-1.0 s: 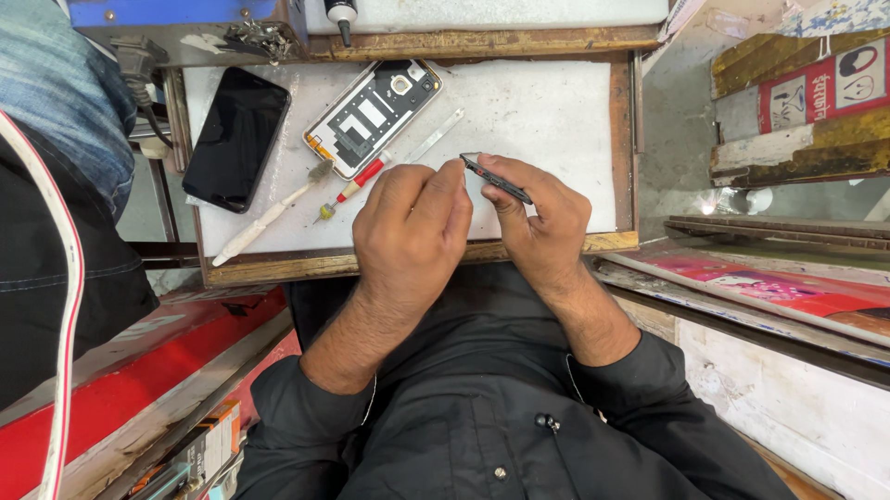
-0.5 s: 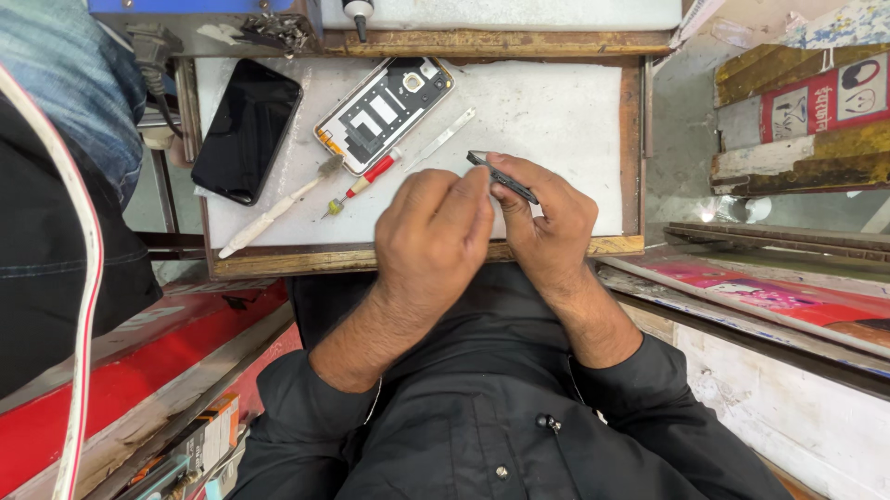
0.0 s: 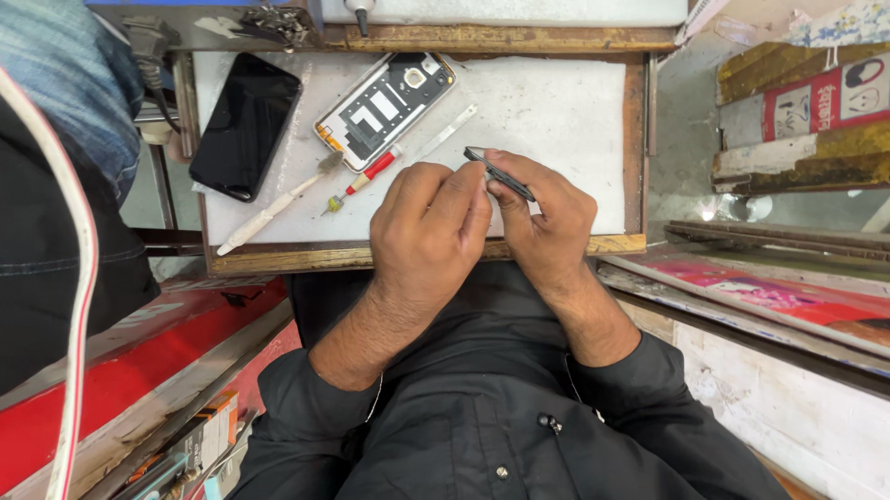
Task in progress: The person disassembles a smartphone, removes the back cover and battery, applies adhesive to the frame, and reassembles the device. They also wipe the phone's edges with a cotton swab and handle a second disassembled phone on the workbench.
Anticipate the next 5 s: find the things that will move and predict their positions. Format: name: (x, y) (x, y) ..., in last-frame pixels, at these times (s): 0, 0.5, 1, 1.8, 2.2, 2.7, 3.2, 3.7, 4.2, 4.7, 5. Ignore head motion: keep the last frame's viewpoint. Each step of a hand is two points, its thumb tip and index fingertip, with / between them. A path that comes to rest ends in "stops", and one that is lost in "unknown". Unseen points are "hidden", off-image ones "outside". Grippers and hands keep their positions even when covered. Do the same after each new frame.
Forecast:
thin dark phone frame: (499, 174) (494, 181) (494, 181) (493, 179) (494, 178) (496, 177) (533, 169) (537, 172) (520, 168) (529, 182) (528, 172)
white toothbrush: (278, 206) (278, 206) (278, 206) (278, 206) (278, 206) (278, 206) (278, 206) (291, 201) (506, 211) (479, 195) (446, 171)
small metal blade: hidden (435, 182) (456, 166) (493, 198) (494, 193) (517, 207) (404, 184) (383, 207) stops
left hand: (478, 183)/(474, 164) (452, 179)/(452, 170) (456, 182)/(456, 171) (483, 199)/(484, 192) (494, 207)/(496, 202) (505, 213)/(504, 207) (403, 190)/(397, 188) (296, 213)/(281, 192) (483, 235)/(492, 190) (470, 215)/(476, 179) (462, 201)/(461, 173)
right hand: (488, 179)/(497, 156) (480, 187)/(491, 165) (481, 188)/(493, 165) (483, 188)/(492, 162) (492, 189)/(495, 159) (491, 186)/(497, 158) (513, 174)/(526, 149) (517, 176)/(524, 149) (511, 173)/(513, 144) (512, 180)/(514, 153) (514, 180)/(516, 151)

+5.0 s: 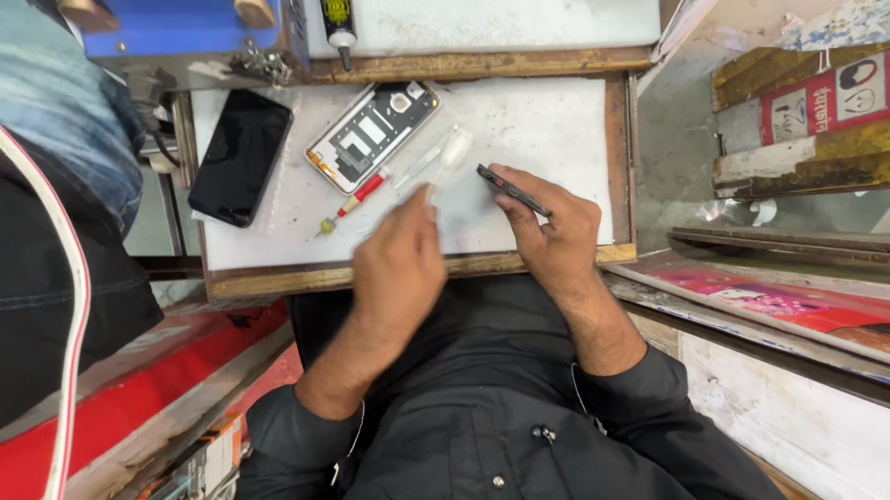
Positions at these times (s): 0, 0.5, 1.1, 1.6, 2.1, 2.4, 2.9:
white toothbrush: (428, 194) (533, 278) (434, 204) (479, 236) (500, 256) (474, 234) (466, 229)
left hand: (448, 221)/(446, 194) (504, 286)/(511, 261) (448, 220)/(444, 195) (469, 245)/(469, 226) (504, 276)/(498, 273) (481, 247)/(475, 249) (458, 230)/(452, 221)

